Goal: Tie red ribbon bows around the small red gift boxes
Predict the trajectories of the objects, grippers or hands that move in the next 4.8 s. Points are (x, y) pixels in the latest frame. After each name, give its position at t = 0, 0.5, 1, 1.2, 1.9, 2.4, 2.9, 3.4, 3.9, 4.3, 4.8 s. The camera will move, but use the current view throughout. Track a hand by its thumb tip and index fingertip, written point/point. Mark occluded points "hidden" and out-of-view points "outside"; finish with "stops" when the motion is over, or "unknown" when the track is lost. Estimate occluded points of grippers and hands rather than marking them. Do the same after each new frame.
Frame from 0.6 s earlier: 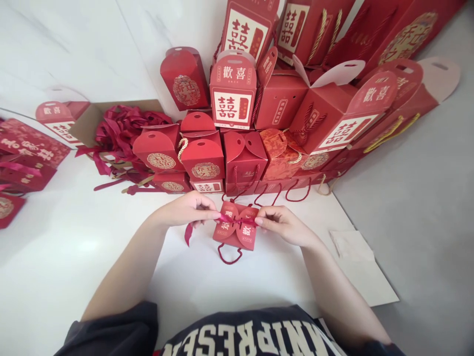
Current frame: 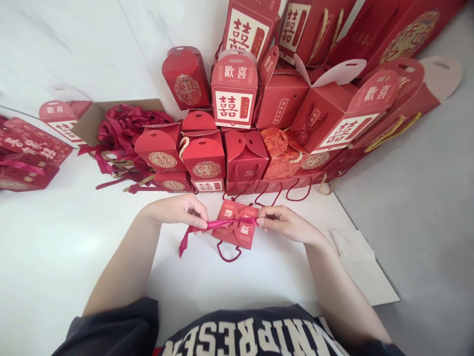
left hand: (209, 228)/(208, 235) (225, 216)/(229, 223) (236, 225)/(238, 222) (234, 230)/(239, 221) (237, 214)/(228, 213) (236, 215)/(227, 215) (237, 211)/(229, 215) (235, 228)/(229, 217) (220, 215)/(218, 212) (221, 224)/(210, 230) (203, 236)/(203, 238)
right hand: (258, 221)/(262, 229) (254, 221)/(259, 229) (257, 227)/(251, 227) (242, 226)/(232, 220) (245, 207)/(242, 212) (245, 210)/(241, 212) (242, 220)/(238, 225) (241, 229)/(236, 225) (276, 212)/(274, 211) (249, 225)/(255, 233) (255, 226)/(260, 233)

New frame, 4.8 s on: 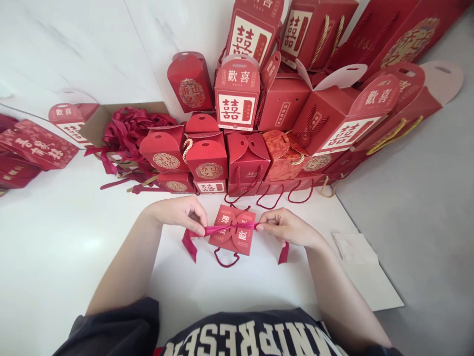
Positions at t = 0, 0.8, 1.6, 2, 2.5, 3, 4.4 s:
left hand: (206, 236)/(206, 238) (236, 227)/(240, 220) (238, 224)/(235, 221) (235, 219)/(228, 219) (238, 212)/(229, 217) (230, 225)/(235, 217) (224, 223)/(213, 225)
right hand: (257, 227)/(261, 234) (265, 228)/(257, 228) (240, 216)/(237, 215) (242, 216)/(240, 217) (246, 224)/(237, 228) (240, 224)/(240, 219) (250, 215)/(250, 221)

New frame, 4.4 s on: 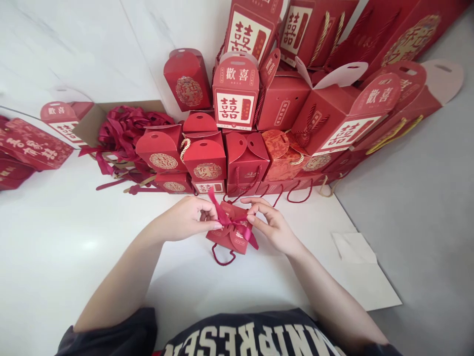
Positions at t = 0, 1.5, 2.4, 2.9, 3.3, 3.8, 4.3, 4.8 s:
small red gift box with white characters: (230, 229) (229, 224) (228, 221) (225, 215) (222, 216) (222, 215) (223, 216) (223, 220)
red satin ribbon: (231, 222) (229, 225) (230, 215) (227, 211) (223, 212) (222, 214) stops
left hand: (223, 225)/(212, 227) (214, 230)/(210, 230) (212, 231)/(225, 201) (213, 211)/(214, 200) (209, 208)/(217, 208) (214, 206)/(205, 214) (217, 208)/(200, 216) (215, 209)/(197, 211)
right hand: (249, 216)/(249, 223) (244, 224)/(249, 220) (246, 213)/(248, 214) (245, 204)/(248, 206) (233, 225)/(242, 227) (229, 225)/(238, 227) (227, 228)/(235, 232) (236, 221)/(251, 233)

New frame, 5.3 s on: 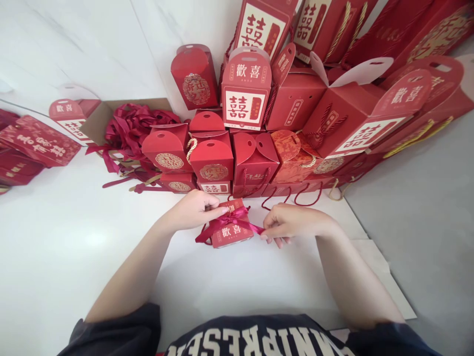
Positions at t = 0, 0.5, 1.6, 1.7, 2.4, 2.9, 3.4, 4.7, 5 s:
small red gift box with white characters: (230, 223) (238, 227) (238, 228) (239, 228) (236, 228) (236, 227) stops
red satin ribbon: (231, 218) (235, 224) (234, 225) (235, 225) (233, 225) (233, 224) (235, 222) (239, 223) (243, 222)
left hand: (225, 210)/(203, 212) (236, 235)/(212, 226) (236, 235)/(210, 225) (235, 230)/(210, 225) (227, 220)/(203, 227) (221, 223)/(208, 230) (220, 225)/(209, 228) (227, 216)/(214, 229) (230, 221)/(211, 227)
right hand: (263, 238)/(275, 244) (245, 229)/(249, 220) (255, 213)/(253, 210) (256, 213)/(260, 221) (254, 214)/(261, 224) (255, 216)/(262, 225) (255, 218)/(261, 229) (274, 214)/(274, 215) (213, 277)/(209, 262)

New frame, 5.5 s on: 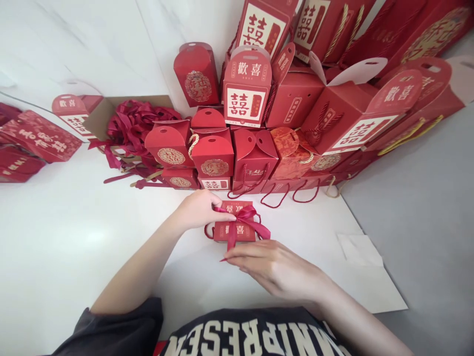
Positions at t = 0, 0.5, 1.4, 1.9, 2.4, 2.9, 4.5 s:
small red gift box with white characters: (235, 222) (235, 221) (235, 220) (236, 220) (236, 213) (245, 211) (6, 189)
red satin ribbon: (238, 218) (238, 215) (237, 215) (237, 215) (238, 208) (250, 206) outside
left hand: (237, 218)/(209, 214) (240, 214)/(211, 218) (239, 222)/(209, 218) (231, 212)/(209, 220) (225, 212)/(215, 216) (233, 208)/(229, 194) (136, 194)/(120, 182)
right hand: (245, 271)/(226, 268) (255, 216)/(257, 218) (252, 220)/(244, 199) (254, 223)/(245, 199) (254, 221)/(250, 204) (271, 211)/(265, 203) (254, 213)/(252, 208)

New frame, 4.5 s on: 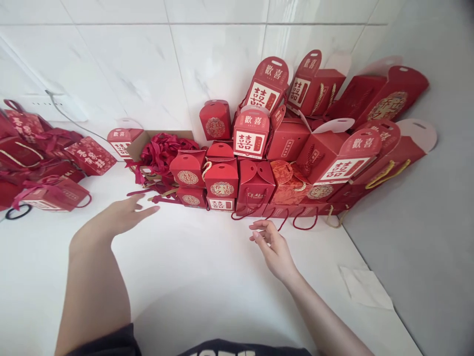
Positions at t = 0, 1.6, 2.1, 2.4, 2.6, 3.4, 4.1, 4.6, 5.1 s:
small red gift box with gold emblem: (187, 169) (250, 225) (250, 225) (250, 230) (252, 228) (249, 231) stops
red satin ribbon: hidden hidden hidden hidden hidden hidden (165, 169) (224, 234) (257, 239)
left hand: (161, 205)/(149, 194) (240, 235)/(237, 236) (241, 242)/(241, 240) (240, 246)/(238, 247) unknown
right hand: (256, 232)/(254, 228) (281, 213)/(276, 218) (253, 232)/(252, 235) (258, 232)/(257, 234) (262, 233)/(251, 227) (257, 226)/(253, 220) (261, 221)/(257, 220) (245, 235)/(244, 238) (261, 213)/(251, 208)

